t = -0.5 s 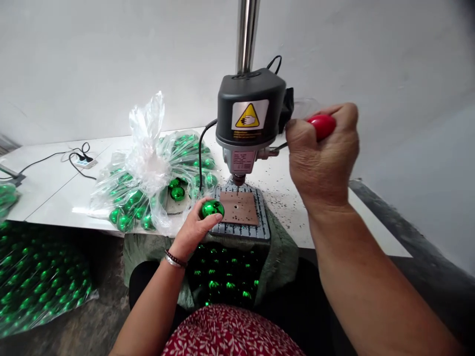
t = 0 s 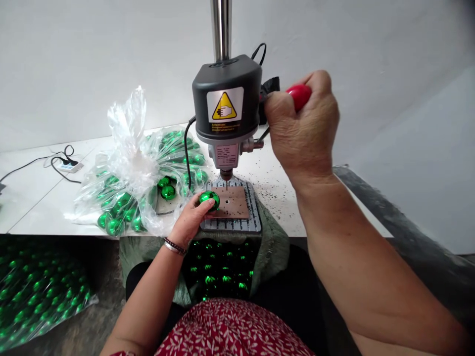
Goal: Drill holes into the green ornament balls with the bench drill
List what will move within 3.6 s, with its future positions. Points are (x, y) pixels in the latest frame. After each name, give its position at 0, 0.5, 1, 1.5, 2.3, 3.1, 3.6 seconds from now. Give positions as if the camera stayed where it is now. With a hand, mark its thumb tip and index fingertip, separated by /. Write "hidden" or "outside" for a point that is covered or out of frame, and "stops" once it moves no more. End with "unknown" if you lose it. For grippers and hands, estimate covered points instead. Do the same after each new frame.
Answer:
drill feed lever with red knob: (298, 97) (298, 94) (297, 95) (299, 95) (298, 94) (300, 138) (295, 158)
green ornament ball: (209, 202) (218, 193) (224, 194) (227, 196) stops
left hand: (213, 200)/(212, 194) (226, 196)/(217, 187) (232, 199)/(223, 185) (233, 201)/(225, 187) stops
right hand: (272, 93)/(289, 100) (272, 94)/(296, 99) (271, 94)/(297, 99) (271, 96)/(297, 102) (271, 94)/(299, 100) (276, 134)/(290, 137) (275, 152)/(285, 157)

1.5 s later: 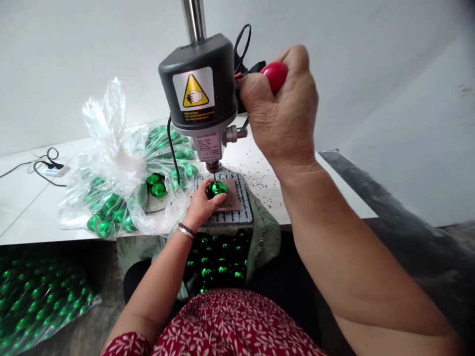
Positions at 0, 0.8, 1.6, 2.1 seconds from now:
drill feed lever with red knob: (274, 76) (273, 75) (278, 124) (274, 146)
right hand: (246, 80)/(272, 84) (246, 78)/(273, 83) (254, 121)/(268, 124) (254, 140)/(265, 145)

